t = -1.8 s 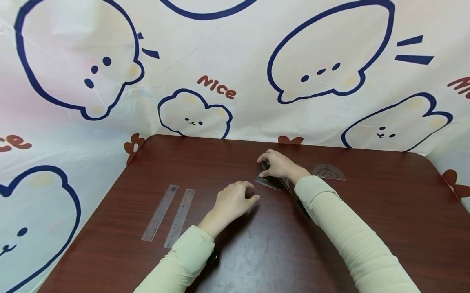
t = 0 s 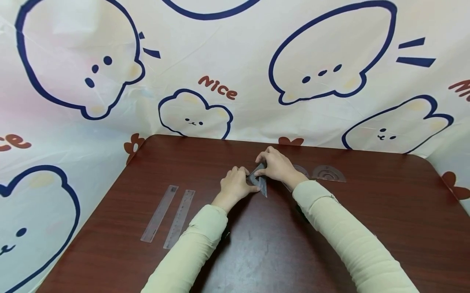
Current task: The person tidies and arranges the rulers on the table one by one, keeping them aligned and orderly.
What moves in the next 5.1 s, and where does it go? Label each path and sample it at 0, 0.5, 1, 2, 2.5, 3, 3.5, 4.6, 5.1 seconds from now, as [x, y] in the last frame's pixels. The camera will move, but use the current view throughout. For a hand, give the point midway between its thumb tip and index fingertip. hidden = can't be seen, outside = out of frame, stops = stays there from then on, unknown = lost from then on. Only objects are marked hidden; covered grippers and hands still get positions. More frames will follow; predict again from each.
blue-tinted set square: [259, 180] [259, 179] [259, 178] [257, 180] [254, 186] [243, 194] [234, 201] [226, 221] [225, 228]
left hand: [250, 182] [248, 182] [249, 177] [247, 177] [241, 184] [230, 191] [220, 199] [214, 217] [213, 224]
right hand: [251, 170] [250, 171] [254, 170] [260, 177] [257, 187] [247, 196] [237, 202] [229, 221] [228, 227]

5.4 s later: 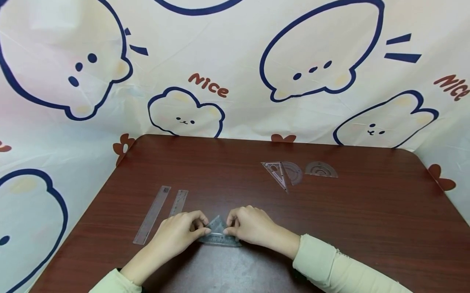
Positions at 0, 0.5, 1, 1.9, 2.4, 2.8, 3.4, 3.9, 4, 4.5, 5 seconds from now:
blue-tinted set square: [218, 233] [216, 241] [211, 242] [209, 244] [208, 245] [209, 246] [214, 248] stops
left hand: [204, 229] [201, 238] [197, 240] [194, 241] [195, 239] [197, 232] [210, 225] [220, 220] [221, 219] [231, 209] [242, 198]
right hand: [221, 232] [218, 241] [214, 242] [210, 244] [210, 243] [213, 240] [227, 230] [241, 220] [243, 218] [259, 208] [271, 198]

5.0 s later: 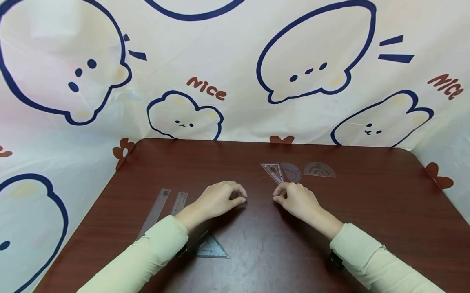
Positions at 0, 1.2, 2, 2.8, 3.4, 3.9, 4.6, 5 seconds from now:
purple-tinted set square: [274, 172] [274, 172] [276, 172] [267, 176] [267, 176] [265, 175] [265, 176] [263, 181]
left hand: [241, 199] [259, 180] [266, 173] [260, 172] [259, 173] [257, 173] [254, 172] [252, 178]
right hand: [270, 198] [277, 182] [277, 180] [276, 179] [276, 179] [273, 181] [275, 179] [273, 184]

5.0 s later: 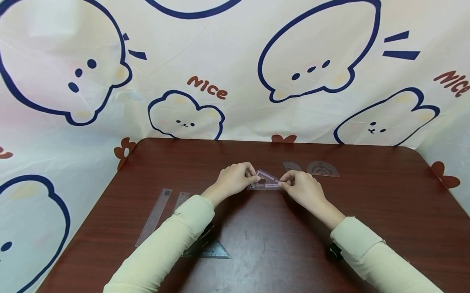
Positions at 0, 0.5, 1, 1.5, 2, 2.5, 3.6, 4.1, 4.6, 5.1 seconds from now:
purple-tinted set square: [265, 181] [267, 189] [265, 196] [265, 206] [264, 221] [261, 233] [257, 247] stops
left hand: [253, 178] [255, 186] [253, 191] [252, 200] [251, 215] [248, 229] [243, 243] stops
right hand: [275, 184] [278, 192] [277, 199] [277, 209] [278, 224] [275, 238] [270, 251] stops

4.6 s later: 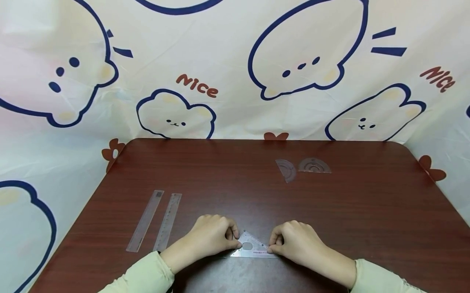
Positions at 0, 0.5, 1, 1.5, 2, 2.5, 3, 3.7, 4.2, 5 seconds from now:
left hand: [234, 242] [234, 243] [243, 234] [245, 221] [249, 209] [250, 196] [254, 189] [265, 182] [272, 174] [276, 167]
right hand: [265, 250] [265, 248] [269, 235] [273, 221] [278, 207] [281, 196] [285, 188] [287, 180] [289, 176] [288, 173]

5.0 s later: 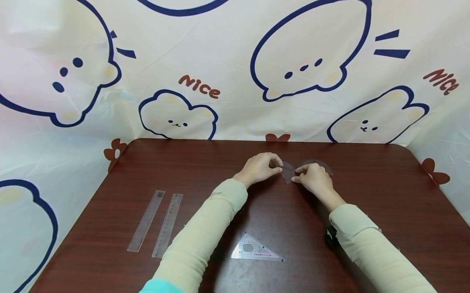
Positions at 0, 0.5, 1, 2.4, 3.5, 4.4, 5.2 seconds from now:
left hand: [277, 168] [276, 170] [276, 171] [278, 178] [278, 177] [277, 175] [279, 170]
right hand: [290, 174] [289, 173] [287, 173] [291, 169] [291, 167] [289, 163] [296, 169]

